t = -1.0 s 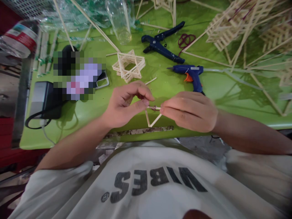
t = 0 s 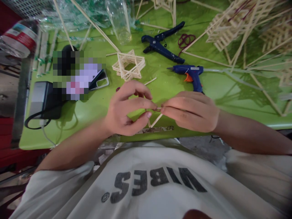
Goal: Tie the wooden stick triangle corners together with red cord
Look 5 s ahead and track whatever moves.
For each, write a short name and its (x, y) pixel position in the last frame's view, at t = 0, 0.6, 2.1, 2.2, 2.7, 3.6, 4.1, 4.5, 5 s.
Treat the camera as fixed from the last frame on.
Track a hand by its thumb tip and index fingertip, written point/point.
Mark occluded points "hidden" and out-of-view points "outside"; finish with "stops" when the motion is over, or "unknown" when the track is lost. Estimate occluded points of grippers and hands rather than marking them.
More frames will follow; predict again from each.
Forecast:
left hand: (155, 115)/(156, 109) (158, 117)/(156, 108) (154, 108)/(149, 106) (153, 104)/(147, 104) (154, 102)/(148, 103) (156, 107)/(153, 108) (160, 110)/(159, 107) (157, 105)/(160, 105) (159, 106)/(156, 104)

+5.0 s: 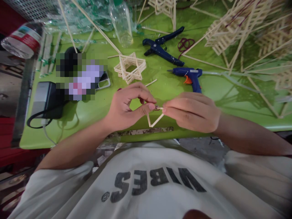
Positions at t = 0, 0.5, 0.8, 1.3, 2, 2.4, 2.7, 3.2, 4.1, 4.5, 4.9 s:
left hand: (159, 107)/(156, 104) (155, 98)/(144, 105) (149, 96)/(148, 103) (150, 98)/(156, 100) (150, 97)/(153, 102) (151, 101)/(155, 102) (150, 101)/(157, 104) (157, 110)/(162, 104) (157, 109)/(159, 108) (159, 108)/(159, 100) (148, 92)/(139, 98)

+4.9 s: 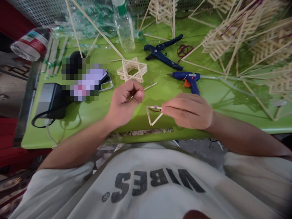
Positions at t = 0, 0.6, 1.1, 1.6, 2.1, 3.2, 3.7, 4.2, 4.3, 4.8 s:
small wooden stick triangle: (154, 113) (156, 106) (157, 89) (157, 90) (170, 74) (151, 85) (145, 78) stops
knotted red cord: (156, 109) (158, 104) (154, 99) (153, 102) (161, 92) (148, 100) (141, 93) stops
left hand: (150, 94)/(140, 100) (139, 85)/(134, 99) (153, 101)/(154, 90) (156, 97)/(154, 96) (113, 64)/(116, 83) (149, 89)/(144, 88) (143, 81)/(137, 84) stops
right hand: (170, 112)/(161, 114) (169, 100)/(164, 103) (166, 95)/(166, 90) (163, 95)/(164, 92) (173, 86)/(173, 83) (179, 74)/(176, 89) (183, 76)/(171, 92) (175, 89)/(169, 97) (172, 92)/(169, 97) (166, 96)/(165, 97)

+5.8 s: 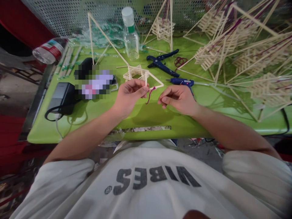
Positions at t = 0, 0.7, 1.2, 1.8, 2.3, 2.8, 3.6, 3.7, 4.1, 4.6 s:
small wooden stick triangle: (153, 82) (133, 61) (86, 19) outside (98, 100) (148, 102) (158, 88) (157, 88) (151, 84) (152, 82)
knotted red cord: (150, 94) (134, 80) (101, 56) (36, 42) (105, 123) (142, 117) (154, 102) (152, 104) (149, 97) (149, 96)
loose-ended red cord: (127, 99) (127, 99) (127, 99) (133, 88) (155, 68) (167, 77) (161, 82) (161, 83) (155, 93) (157, 97)
left hand: (151, 88)/(147, 87) (133, 69)/(128, 74) (89, 46)/(88, 42) outside (97, 109)/(96, 106) (146, 109)/(139, 104) (158, 91)/(155, 90) (157, 92)/(153, 92) (152, 86)/(148, 89) (151, 86)/(146, 88)
right hand: (159, 102)/(162, 101) (156, 101)/(153, 99) (146, 111)/(144, 108) (129, 88)/(132, 86) (156, 64)/(158, 64) (171, 66)/(174, 63) (169, 76)/(167, 77) (170, 75)/(168, 76) (209, 43)/(207, 49) (159, 97)/(155, 77)

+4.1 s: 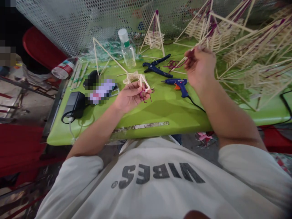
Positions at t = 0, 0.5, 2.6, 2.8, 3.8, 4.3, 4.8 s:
small wooden stick triangle: (145, 85) (144, 83) (150, 86) (151, 86) (148, 84) (153, 92) (152, 92)
knotted red cord: (145, 96) (144, 94) (150, 98) (150, 99) (146, 98) (148, 104) (148, 103)
loose-ended red cord: (151, 93) (153, 96) (157, 96) (157, 97) (155, 96) (158, 87) (160, 91)
left hand: (145, 86)/(143, 89) (143, 86)/(141, 88) (150, 88)/(145, 92) (151, 90)/(146, 94) (148, 89)/(145, 92) (152, 96)/(152, 87) (152, 95)/(152, 96)
right hand: (189, 46)/(191, 51) (153, 95)/(148, 79) unknown

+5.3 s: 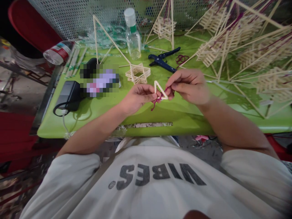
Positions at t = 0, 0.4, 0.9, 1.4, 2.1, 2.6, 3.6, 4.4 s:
knotted red cord: (155, 103) (154, 105) (153, 106) (155, 107) (155, 107) (154, 106) (152, 110) (153, 109)
loose-ended red cord: (168, 89) (169, 90) (168, 89) (163, 97) (164, 97) (164, 94) (173, 105) (172, 105)
right hand: (168, 87)/(166, 86) (167, 87)/(166, 85) (168, 83)/(171, 83) (161, 105)/(160, 97) (160, 102)/(160, 97) (159, 97)/(166, 96) (157, 95)/(164, 98) (155, 94)/(164, 98)

